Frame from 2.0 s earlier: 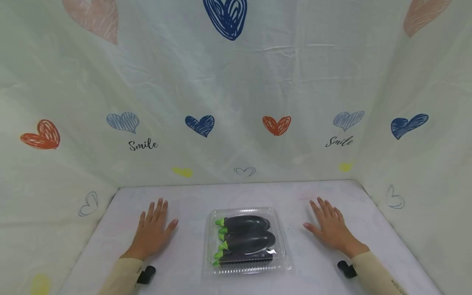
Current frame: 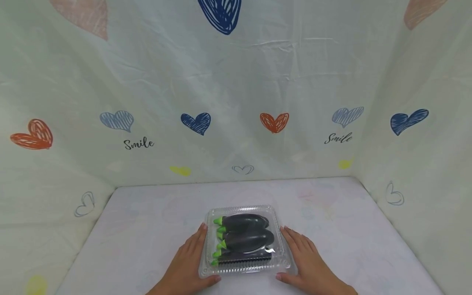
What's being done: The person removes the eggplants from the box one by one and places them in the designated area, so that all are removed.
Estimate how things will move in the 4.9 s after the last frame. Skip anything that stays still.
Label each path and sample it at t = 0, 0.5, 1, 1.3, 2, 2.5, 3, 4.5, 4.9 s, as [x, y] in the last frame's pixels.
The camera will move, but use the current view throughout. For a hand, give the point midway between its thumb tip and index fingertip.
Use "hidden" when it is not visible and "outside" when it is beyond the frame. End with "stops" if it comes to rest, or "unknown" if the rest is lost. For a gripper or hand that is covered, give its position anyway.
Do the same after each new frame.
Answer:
clear plastic clamshell box: [245, 240] [244, 240] [244, 240] [245, 238] [245, 236] [244, 234] [244, 232] [244, 229] [244, 229]
purple eggplant with green stem: [247, 240] [247, 240] [247, 239] [247, 238] [247, 236] [246, 234] [246, 233] [247, 230] [246, 229]
left hand: [212, 254] [211, 254] [213, 253] [212, 251] [211, 249] [211, 248] [209, 247] [205, 245] [205, 245]
right hand: [277, 255] [275, 252] [274, 252] [275, 251] [274, 247] [274, 245] [274, 244] stops

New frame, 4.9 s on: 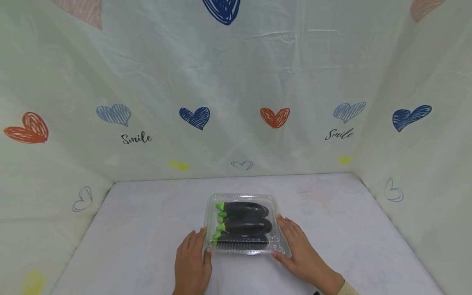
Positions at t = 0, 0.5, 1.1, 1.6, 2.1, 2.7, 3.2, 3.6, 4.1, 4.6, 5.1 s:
purple eggplant with green stem: [246, 225] [245, 225] [246, 225] [246, 224] [245, 225] [245, 227] [245, 227] [244, 229] [244, 229] [244, 230] [247, 237]
purple eggplant with green stem: [243, 209] [243, 209] [243, 208] [243, 208] [242, 208] [241, 210] [241, 210] [240, 211] [240, 212] [240, 213] [243, 219]
right hand: [273, 237] [273, 237] [273, 236] [274, 235] [274, 235] [275, 229] [277, 223] [277, 216] [277, 206] [275, 200] [275, 194]

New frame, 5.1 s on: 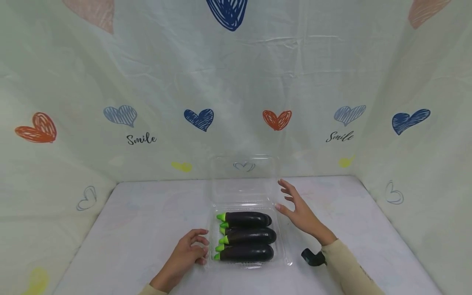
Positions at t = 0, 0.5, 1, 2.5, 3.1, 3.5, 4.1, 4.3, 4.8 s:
clear plastic clamshell box: [246, 223] [246, 225] [245, 230] [244, 234] stops
purple eggplant with green stem: [249, 237] [251, 239] [249, 246] [249, 246] [249, 246] [248, 247] [250, 247] [250, 247] [255, 236]
right hand: [276, 195] [274, 197] [272, 207] [257, 243] [257, 252] [257, 253] [258, 251] [259, 250] [269, 239]

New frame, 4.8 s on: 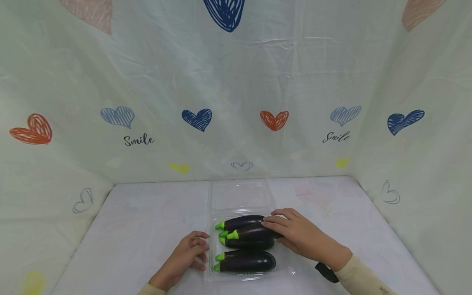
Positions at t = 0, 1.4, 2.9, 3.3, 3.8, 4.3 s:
purple eggplant with green stem: [256, 233] [294, 198] [298, 196] [297, 193] stops
right hand: [270, 235] [304, 202] [306, 198] [306, 195] [305, 191] [301, 191]

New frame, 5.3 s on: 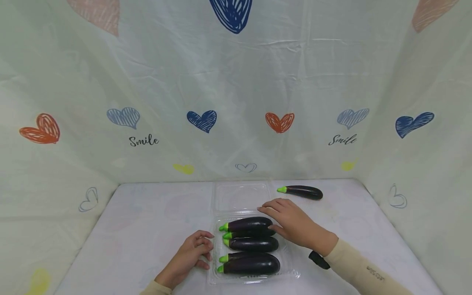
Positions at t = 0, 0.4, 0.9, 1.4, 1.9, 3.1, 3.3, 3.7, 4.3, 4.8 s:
purple eggplant with green stem: [248, 225] [248, 225] [248, 226] [248, 229] [248, 230] [276, 209] [280, 208] [292, 204] [303, 201] [307, 203]
right hand: [263, 221] [254, 228] [252, 232] [251, 234] [253, 234] [287, 214] [291, 212] [302, 210] [313, 208] [317, 208]

